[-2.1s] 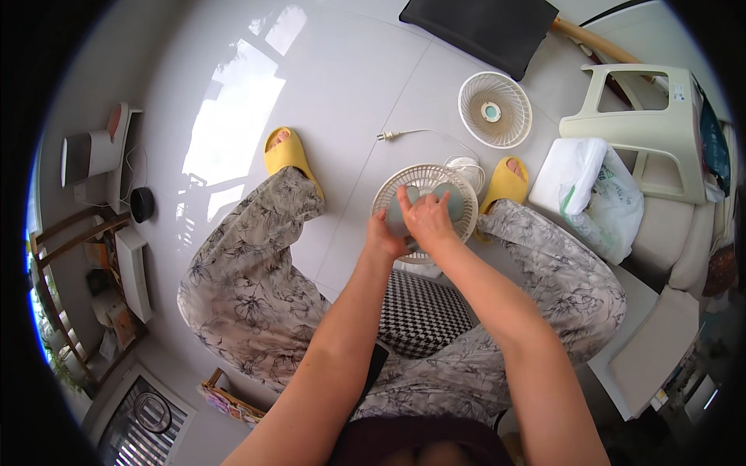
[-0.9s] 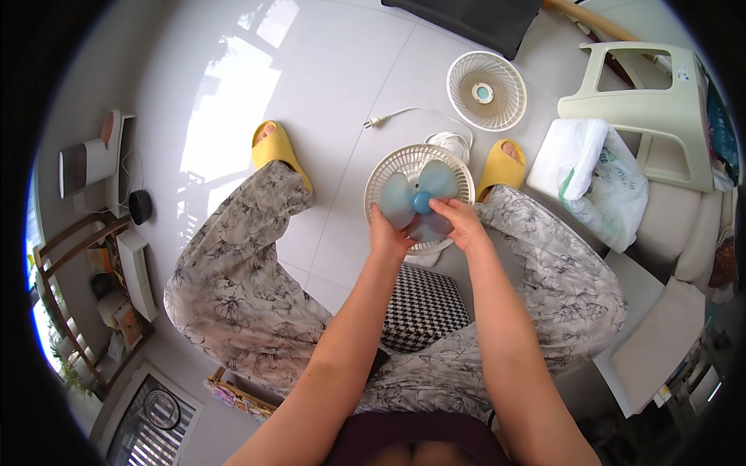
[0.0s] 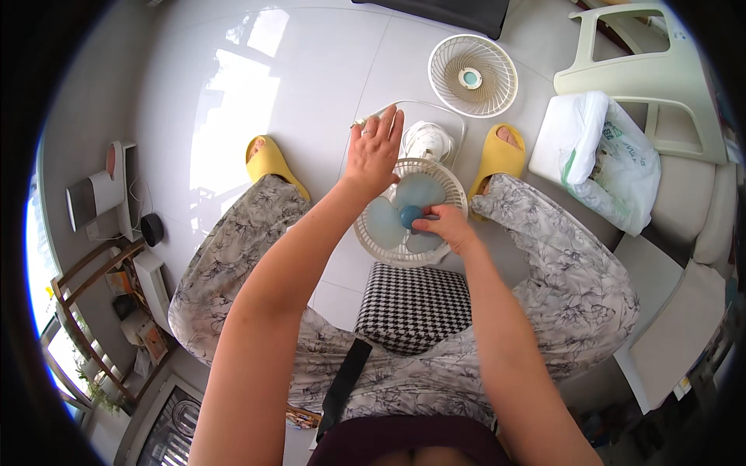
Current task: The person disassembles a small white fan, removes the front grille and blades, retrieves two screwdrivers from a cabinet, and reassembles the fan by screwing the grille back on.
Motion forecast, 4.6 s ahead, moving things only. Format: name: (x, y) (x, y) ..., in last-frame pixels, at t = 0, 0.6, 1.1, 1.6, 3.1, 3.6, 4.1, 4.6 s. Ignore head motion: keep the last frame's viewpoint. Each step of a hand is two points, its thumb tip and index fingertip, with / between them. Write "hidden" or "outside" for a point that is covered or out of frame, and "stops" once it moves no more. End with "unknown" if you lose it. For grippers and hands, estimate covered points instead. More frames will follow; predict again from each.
small white fan with blue blades: (413, 207) (418, 206) (423, 208) (419, 208) (404, 164) (409, 146) (407, 140) (418, 134)
left hand: (394, 174)/(400, 115) (393, 191)/(390, 166) (405, 197)/(386, 171) (398, 198)/(385, 193) (380, 170)/(366, 157) (391, 161)/(380, 143) (384, 150)/(368, 141) (397, 144)/(383, 128)
right hand: (415, 224)/(415, 216) (415, 225)/(415, 219) (420, 226)/(426, 218) (434, 219)/(451, 202) (399, 185)/(422, 180) (401, 177)/(423, 170) (401, 169)/(423, 163) (399, 159)/(420, 161)

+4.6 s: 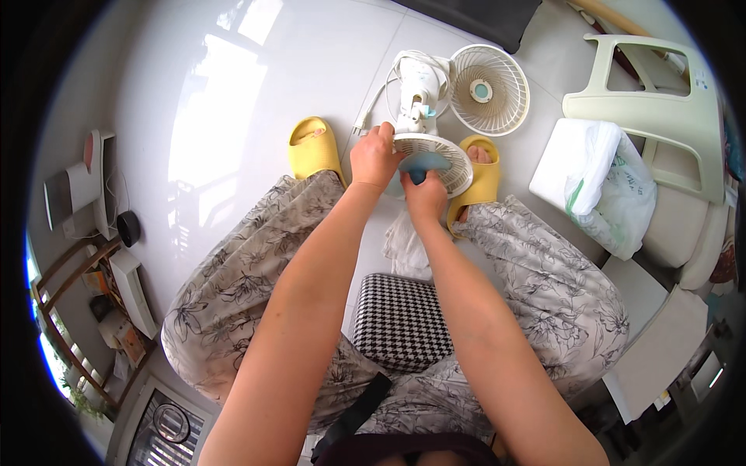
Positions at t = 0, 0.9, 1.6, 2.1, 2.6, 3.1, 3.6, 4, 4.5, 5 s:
small white fan with blue blades: (423, 144) (423, 150) (424, 149) (428, 148) (427, 150) (426, 152) (425, 154) (433, 154) (418, 175) (434, 176)
left hand: (400, 153)/(388, 136) (404, 156)/(390, 141) (405, 161)/(390, 145) (412, 160)/(394, 149) (409, 159)/(393, 149) (409, 162)/(394, 151) (409, 165)/(393, 153) (419, 158)/(402, 153) (431, 125)/(415, 138) (360, 158)/(356, 161)
right hand: (401, 170)/(420, 172) (401, 175)/(420, 172) (407, 178)/(421, 178) (406, 173)/(422, 174) (407, 177)/(422, 178) (408, 181)/(426, 178) (411, 186)/(428, 181) (418, 176)/(426, 186) (443, 170)/(436, 188) (454, 171)/(440, 178)

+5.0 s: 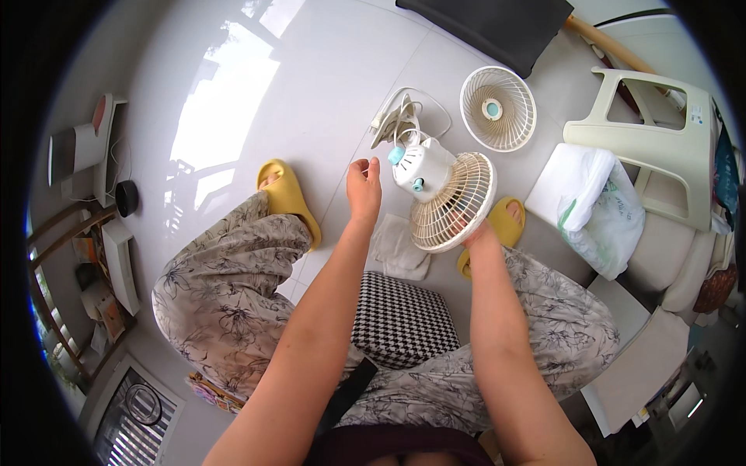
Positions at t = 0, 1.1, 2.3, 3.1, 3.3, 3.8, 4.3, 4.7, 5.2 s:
small white fan with blue blades: (438, 184) (441, 188) (443, 183) (433, 170) (424, 165) stops
left hand: (372, 158)/(367, 161) (424, 160)/(418, 149) (442, 175)/(417, 151) (438, 184)/(412, 147) (431, 184)/(409, 145) (429, 186)/(410, 149) (373, 164)/(391, 162) (314, 168)/(412, 176) (376, 205)/(374, 208)
right hand: (457, 181)/(444, 187) (481, 206)/(459, 201) (488, 211)/(478, 205) (472, 209)/(465, 200) (461, 203)/(454, 200) (456, 204)/(451, 203) (504, 181)/(465, 168) (575, 219)/(499, 206) (527, 228)/(501, 223)

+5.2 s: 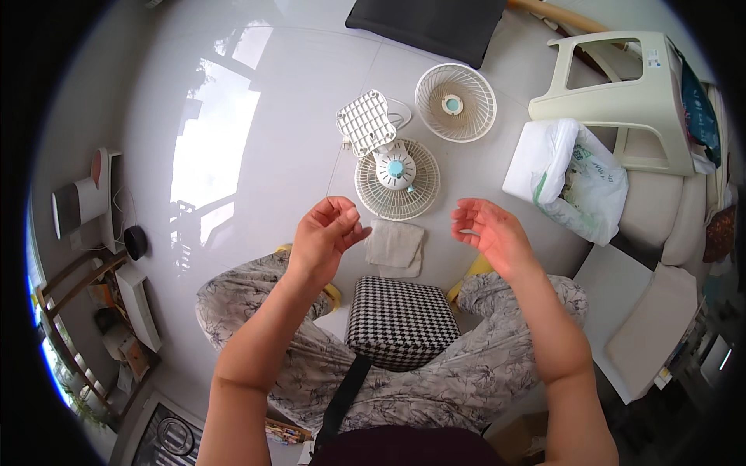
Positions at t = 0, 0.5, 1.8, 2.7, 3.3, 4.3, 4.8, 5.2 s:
left hand: (349, 210)/(348, 213) (343, 255)/(340, 279) outside outside (636, 449)/(635, 450) (653, 427)/(652, 427) (650, 423)/(649, 425) (661, 411)/(660, 412)
right hand: (486, 206)/(463, 206) (478, 267)/(450, 265) outside outside (624, 463)/(630, 459) (646, 432)/(649, 430) (645, 431)/(647, 428) (657, 418)/(659, 416)

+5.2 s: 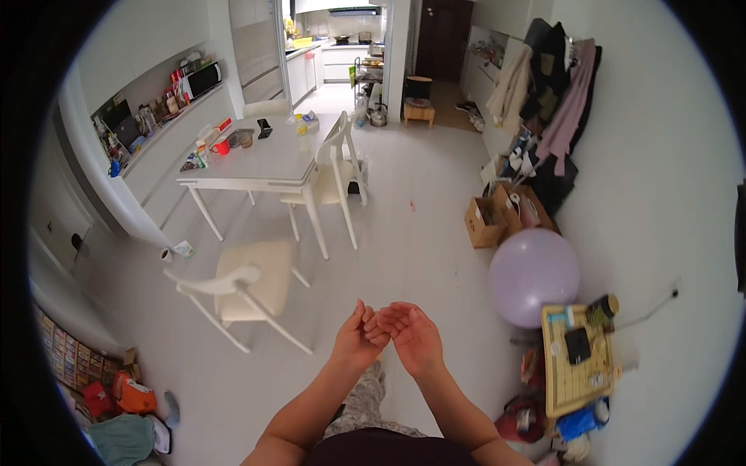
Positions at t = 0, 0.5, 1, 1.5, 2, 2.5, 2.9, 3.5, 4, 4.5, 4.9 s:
white cabinet door: hidden (506, 88) (506, 88) (506, 88) (506, 88) (515, 81) (502, 65) (480, 60) (483, 50) stops
left hand: (360, 301)/(363, 322) (443, 154)/(445, 157) (440, 98)/(442, 98) (452, 73)/(457, 73) (474, 70)/(476, 70) (486, 69)/(486, 68) (484, 69)/(483, 68) (477, 64)/(476, 63) (487, 68)/(486, 67) (494, 68)/(496, 68) (494, 64)/(498, 65)
right hand: (416, 312)/(396, 305) (478, 157)/(475, 156) (459, 95)/(454, 96) (470, 55)/(465, 58) (504, 44)/(507, 49) (521, 46)/(528, 49) (493, 33)/(503, 37) (471, 31)/(477, 31) (499, 62)/(500, 61) (502, 64)/(504, 63) (505, 63)/(506, 62)

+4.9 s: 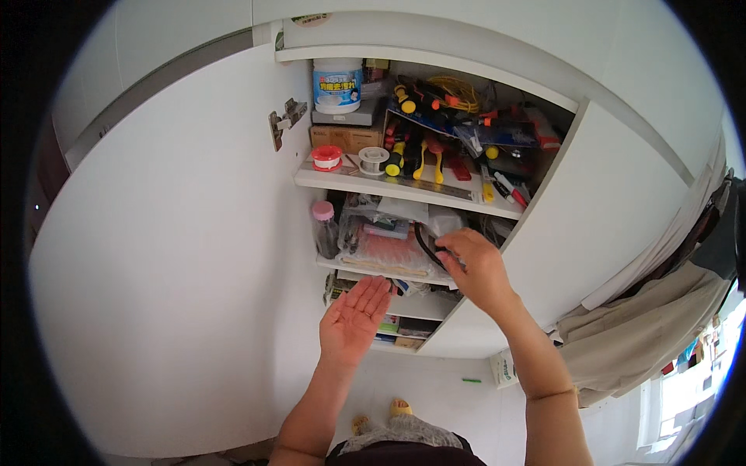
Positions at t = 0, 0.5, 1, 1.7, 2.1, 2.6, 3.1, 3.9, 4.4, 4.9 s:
orange-yellow and black screwdriver: (404, 99) (410, 91) (449, 110) (418, 288) (428, 295) (461, 279) (443, 247) (441, 283) (440, 288) (445, 267)
lime-yellow and gray screwdriver: (395, 160) (395, 160) (395, 160) (395, 160) (395, 160) (395, 160) (395, 160) (398, 154) (393, 203) (398, 229)
left hand: (344, 292)/(368, 278) (349, 304)/(369, 288) (346, 305)/(366, 293) (406, 281)/(405, 272) (420, 286)/(417, 278) (401, 193)/(403, 197) (423, 225)/(432, 237) (397, 173)/(380, 168) (375, 246)/(366, 246) (387, 280)/(376, 275)
right hand: (444, 256)/(443, 243) (412, 102)/(419, 99) (474, 147)/(482, 143) (447, 318)/(423, 322) (456, 322)/(422, 326) (466, 308)/(451, 312) (460, 273)/(436, 281) (454, 311)/(439, 315) (454, 313)/(433, 320) (457, 292)/(437, 299)

